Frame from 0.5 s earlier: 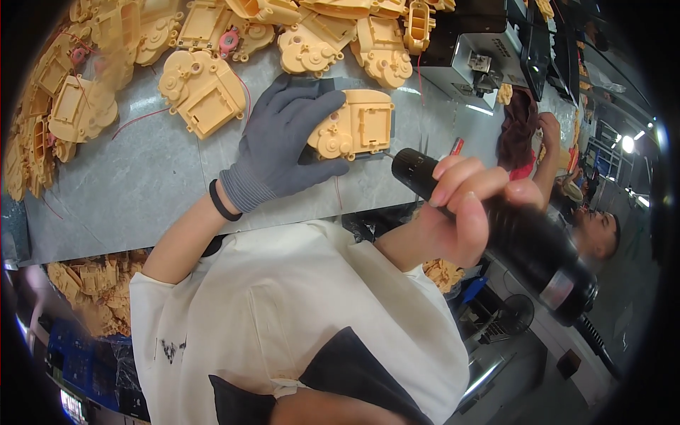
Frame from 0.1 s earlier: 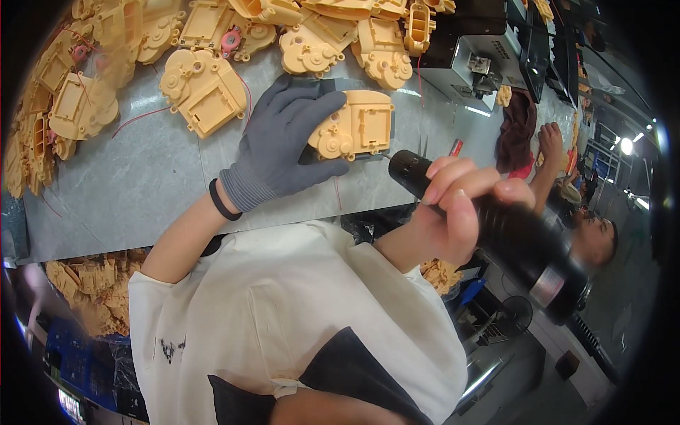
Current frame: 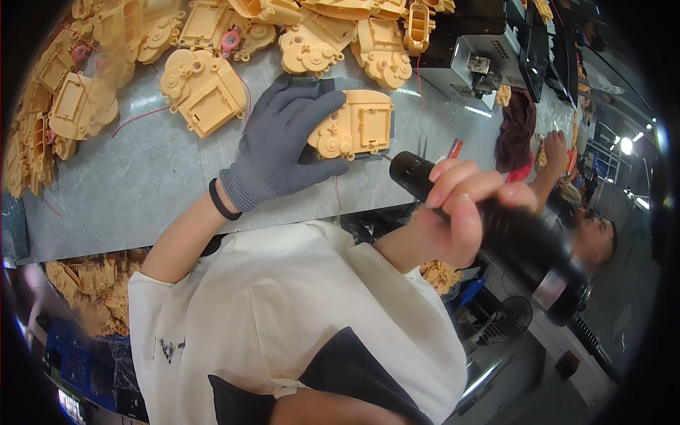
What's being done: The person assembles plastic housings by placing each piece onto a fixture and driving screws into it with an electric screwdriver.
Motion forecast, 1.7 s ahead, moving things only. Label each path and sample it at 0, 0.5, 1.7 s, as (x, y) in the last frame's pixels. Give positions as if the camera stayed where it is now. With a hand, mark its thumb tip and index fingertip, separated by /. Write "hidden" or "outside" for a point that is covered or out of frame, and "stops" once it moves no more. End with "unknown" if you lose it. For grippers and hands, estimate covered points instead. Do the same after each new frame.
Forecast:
left hand: (341, 162)/(342, 93) (340, 162)/(343, 93) (359, 165)/(379, 122)

